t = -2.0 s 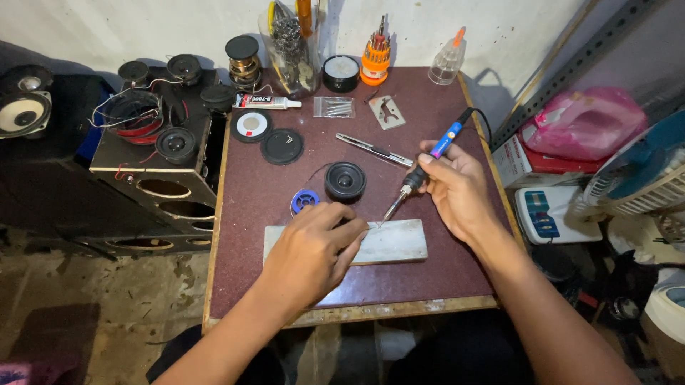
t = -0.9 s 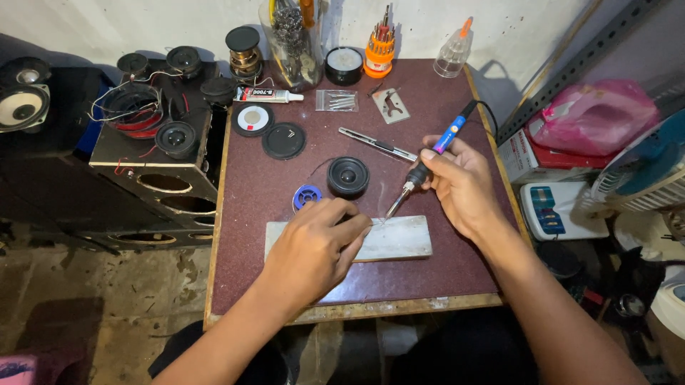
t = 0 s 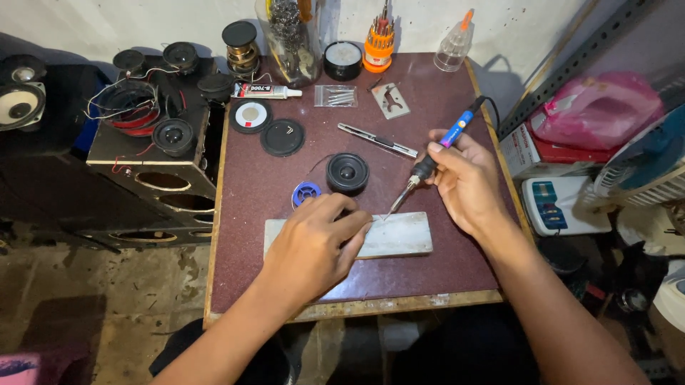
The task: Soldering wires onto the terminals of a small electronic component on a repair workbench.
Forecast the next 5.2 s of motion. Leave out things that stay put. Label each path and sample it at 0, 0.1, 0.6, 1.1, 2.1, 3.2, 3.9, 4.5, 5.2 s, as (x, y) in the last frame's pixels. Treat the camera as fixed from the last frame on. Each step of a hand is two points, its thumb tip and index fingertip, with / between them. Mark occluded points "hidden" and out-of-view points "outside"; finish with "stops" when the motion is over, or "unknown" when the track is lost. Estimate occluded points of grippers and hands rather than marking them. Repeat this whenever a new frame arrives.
blue and black soldering iron: (433, 156) (434, 157) (438, 156) (442, 152) (482, 148) (434, 164) (458, 155) (447, 163) (445, 157)
short thin red wire: (377, 218) (377, 218) (372, 225) (370, 211) (366, 182) (393, 196) (390, 193) (397, 196) (388, 198)
left hand: (366, 224)/(369, 225) (365, 223)/(367, 227) (364, 230)/(364, 228) (347, 212)/(370, 206) (356, 195)/(359, 187) (385, 200)/(394, 197) (382, 200)/(391, 201) (380, 204)/(388, 202) (327, 167)/(341, 153)
right hand: (429, 146)/(431, 131) (430, 147)/(431, 132) (437, 146)/(435, 132) (444, 144)/(437, 130) (490, 143)/(489, 146) (399, 195)/(422, 173) (427, 184)/(450, 158) (416, 191)/(439, 167) (412, 187)/(434, 162)

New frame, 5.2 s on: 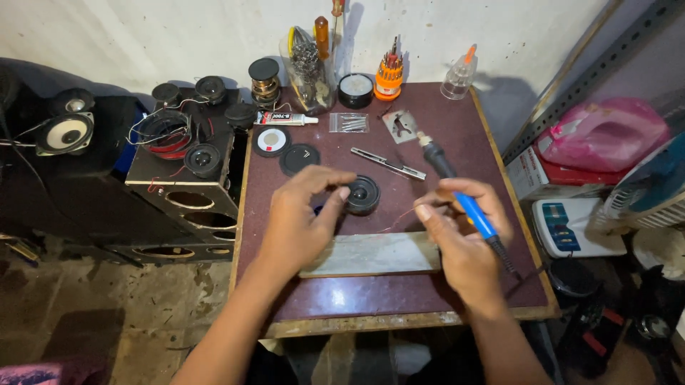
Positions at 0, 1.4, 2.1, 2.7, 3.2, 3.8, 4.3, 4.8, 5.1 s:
blue and black soldering iron: (452, 182) (487, 183) (489, 186) (462, 194) (471, 192) (444, 208) (452, 205) (438, 205) (473, 194)
short thin red wire: (399, 218) (410, 199) stops
short thin black wire: hidden (332, 183) (335, 184) (358, 200) (387, 219) (403, 233) (401, 232) (398, 234) (387, 236)
left hand: (343, 189)/(356, 177) (318, 184)/(314, 188) (324, 191)/(309, 184) (360, 214)/(353, 207) (376, 230)/(373, 224) (397, 236)/(399, 237) (389, 235)/(389, 239) (389, 236)/(394, 241) (341, 204)/(372, 215)
right hand: (422, 208)/(442, 185) (463, 188)/(467, 176) (467, 191)/(471, 178) (419, 217)/(444, 189) (434, 217)/(457, 200) (410, 234)/(432, 220) (433, 227)/(443, 216) (410, 235)/(429, 219) (447, 219)/(472, 200)

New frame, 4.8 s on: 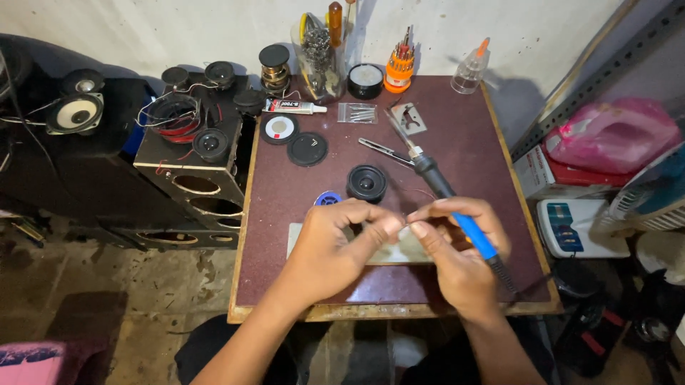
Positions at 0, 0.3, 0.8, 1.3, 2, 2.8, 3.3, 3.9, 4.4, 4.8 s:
blue and black soldering iron: (446, 196) (482, 186) (474, 189) (440, 200) (417, 209) (430, 205) (424, 209) (432, 199) (434, 208) (432, 213)
short thin black wire: (406, 222) (395, 224) (390, 223) (398, 228) (382, 224) (390, 225) (378, 232) (373, 228) (379, 227) (378, 227)
left hand: (396, 225)/(401, 230) (350, 191)/(379, 204) (381, 225)/(391, 214) (395, 235)/(398, 231) (369, 221)/(376, 218) (381, 231)/(383, 226) (384, 239)/(380, 231) (385, 228)/(386, 226) (384, 230)/(387, 229) (387, 233)/(391, 230)
right hand: (417, 225)/(437, 209) (454, 211)/(481, 193) (444, 212)/(472, 198) (408, 223)/(426, 214) (395, 234)/(396, 216) (399, 226)/(407, 211) (395, 230)/(401, 221) (410, 221)/(413, 207) (400, 230)/(409, 218) (399, 227)/(404, 220)

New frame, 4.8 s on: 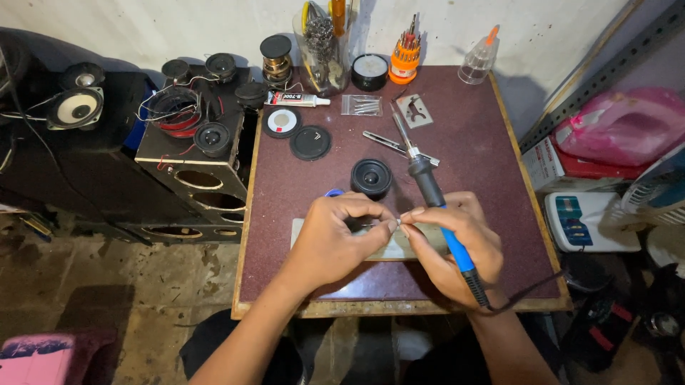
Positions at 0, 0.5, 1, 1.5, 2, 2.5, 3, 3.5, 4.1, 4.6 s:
blue and black soldering iron: (439, 207) (442, 205) (441, 208) (434, 220) (439, 206) (456, 191) (439, 214) (437, 209) (456, 190) (449, 207)
short thin black wire: (383, 222) (385, 222) (388, 223) (396, 230) (386, 229) (379, 221) (386, 222) (386, 227) (397, 223) (389, 225)
left hand: (392, 228)/(396, 226) (393, 227)/(398, 225) (389, 231)/(395, 229) (391, 234)/(396, 240) (394, 231)/(396, 229) (391, 223)/(390, 224) (393, 224)/(392, 225) (394, 231)/(391, 231) (403, 221)/(403, 222) (397, 227)/(395, 229)
right hand: (405, 223)/(409, 215) (407, 223)/(414, 212) (408, 230)/(416, 219) (402, 235)/(411, 230) (408, 228)/(417, 211) (419, 217)/(437, 203) (410, 219)/(410, 223) (410, 224)/(413, 217) (425, 219)/(442, 202) (413, 226)/(425, 221)

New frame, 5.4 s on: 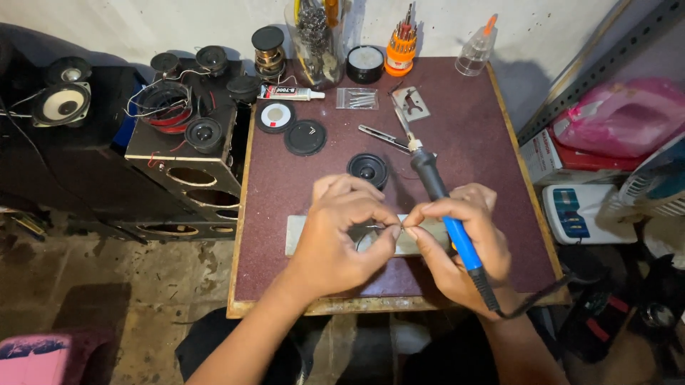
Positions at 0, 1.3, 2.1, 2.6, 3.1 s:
blue and black soldering iron: (440, 198) (444, 197) (448, 187) (444, 187) (454, 183)
short thin black wire: (385, 226) (400, 221) (414, 217) stops
left hand: (396, 233)/(394, 233) (401, 227)/(399, 229) (405, 224)/(408, 219) (405, 222)/(405, 222) (398, 217)/(398, 218)
right hand: (413, 223)/(422, 211) (413, 222)/(423, 206) (423, 219)/(434, 189) (419, 222)/(431, 189) (433, 214)/(446, 186)

